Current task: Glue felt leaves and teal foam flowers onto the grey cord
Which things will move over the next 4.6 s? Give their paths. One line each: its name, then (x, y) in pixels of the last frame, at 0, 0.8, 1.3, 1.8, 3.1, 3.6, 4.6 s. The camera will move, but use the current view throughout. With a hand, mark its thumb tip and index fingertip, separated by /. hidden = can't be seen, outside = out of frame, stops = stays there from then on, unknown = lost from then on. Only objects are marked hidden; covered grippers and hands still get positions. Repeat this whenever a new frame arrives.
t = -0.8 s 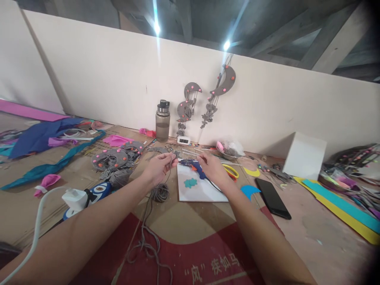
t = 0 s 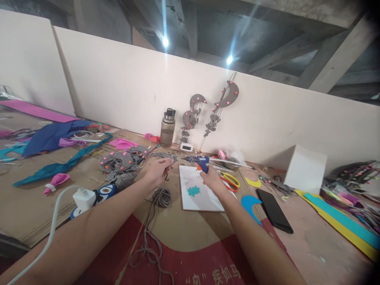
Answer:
blue hot glue gun: (201, 162) (194, 161) (193, 162) (193, 162) (205, 172) stops
small grey felt cutout: (174, 158) (174, 158) (175, 158) (174, 158) (178, 160) (186, 168) (187, 167)
left hand: (175, 160)/(173, 163) (175, 160)/(172, 163) (177, 160)/(173, 164) (176, 160)/(173, 165) (178, 163)/(176, 164) (184, 170)/(182, 170) (188, 170)/(185, 168)
right hand: (202, 173)/(202, 170) (194, 171)/(193, 164) (194, 172)/(193, 167) (194, 172)/(193, 168) (193, 170)/(196, 169) (187, 172)/(190, 171) (191, 170)/(190, 171)

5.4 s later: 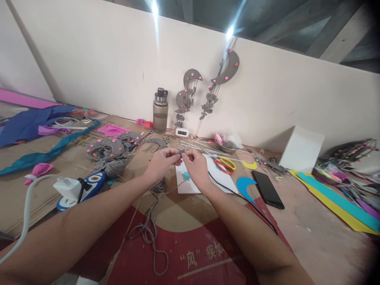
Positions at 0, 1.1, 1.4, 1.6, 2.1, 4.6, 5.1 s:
red and yellow scissors: (223, 164) (223, 164) (223, 164) (223, 164) (223, 164) (244, 162) (193, 165)
small grey felt cutout: (181, 152) (179, 155) (179, 155) (181, 154) (179, 154) hidden (167, 146)
right hand: (184, 154)/(184, 158) (183, 156)/(180, 155) (182, 156)/(181, 157) (183, 157)/(183, 159) (182, 157)/(180, 157) (247, 171)/(237, 157) (194, 171)/(192, 157)

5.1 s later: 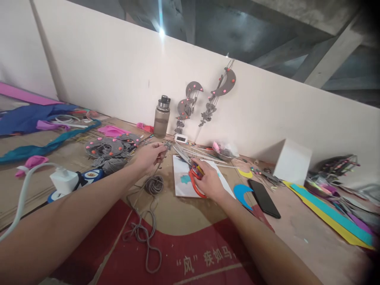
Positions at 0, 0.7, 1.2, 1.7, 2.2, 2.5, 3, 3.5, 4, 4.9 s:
small grey felt cutout: (169, 146) (172, 153) (174, 152) (174, 152) (174, 153) (173, 154) (174, 155) (173, 156) (172, 156) (171, 153)
left hand: (169, 148)/(163, 151) (171, 155)/(166, 158) (173, 155)/(169, 159) (172, 153)/(171, 158) (173, 154)/(170, 160) (173, 154)/(168, 160) (173, 154)/(169, 161) (172, 155)/(168, 160) (172, 155)/(168, 161) (170, 154)/(167, 156)
right hand: (193, 173)/(192, 159) (199, 175)/(196, 161) (200, 176)/(196, 162) (201, 175)/(197, 161) (202, 176)/(196, 162) (203, 177)/(196, 163) (203, 177)/(196, 163) (204, 178)/(196, 165) (205, 178)/(196, 165) (201, 177)/(196, 165)

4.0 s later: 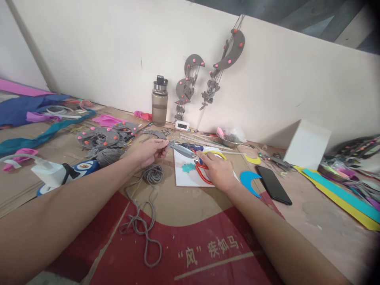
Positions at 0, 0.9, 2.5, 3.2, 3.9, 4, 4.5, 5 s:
blue hot glue gun: (197, 148) (197, 148) (198, 145) (198, 139) (195, 141) (195, 142) (190, 143) (188, 144)
red and yellow scissors: (197, 159) (197, 158) (181, 191) stops
small grey felt cutout: (171, 143) (169, 140) stops
left hand: (170, 142)/(166, 149) (168, 141)/(165, 144) stops
right hand: (208, 165)/(198, 153) (203, 165)/(198, 152) (202, 151)/(201, 153) (195, 149)/(195, 143) (193, 151)/(192, 146) (192, 152)/(190, 147) (189, 154)/(187, 151) (188, 154)/(187, 151)

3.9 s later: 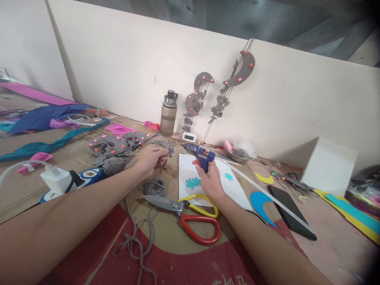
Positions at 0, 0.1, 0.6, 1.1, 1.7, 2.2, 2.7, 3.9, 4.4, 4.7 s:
blue hot glue gun: (202, 155) (202, 156) (196, 157) (195, 158) (195, 158) (195, 158) (196, 157) (204, 155) (205, 160) (200, 162)
right hand: (198, 165)/(198, 159) (197, 166)/(196, 161) (194, 168)/(192, 165) (193, 168)/(192, 164) (193, 168)/(193, 164) (194, 168)/(193, 165) (194, 168)/(193, 165) (202, 163)/(203, 159) (205, 166)/(207, 167) (207, 162)/(211, 165)

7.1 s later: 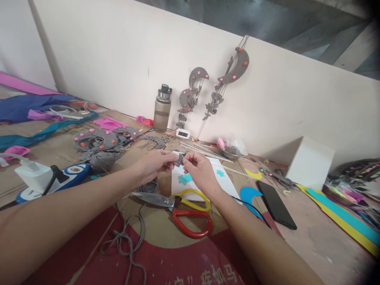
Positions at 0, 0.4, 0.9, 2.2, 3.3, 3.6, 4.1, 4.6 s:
small grey felt cutout: (181, 159) (183, 160) (182, 158) (179, 150) (181, 157) (180, 155) (184, 158) (179, 155)
left hand: (180, 157)/(178, 163) (182, 161)/(181, 164) (180, 158)/(179, 162) (177, 148)/(175, 151) (182, 158)/(180, 162) (181, 155)/(178, 155) (185, 156)/(184, 161) (182, 155)/(176, 157)
right hand: (185, 161)/(185, 163) (187, 162)/(185, 164) (185, 159)/(184, 161) (189, 154)/(187, 153) (189, 157)/(186, 159) (194, 158)/(189, 156) (189, 157)/(186, 162) (186, 157)/(182, 154)

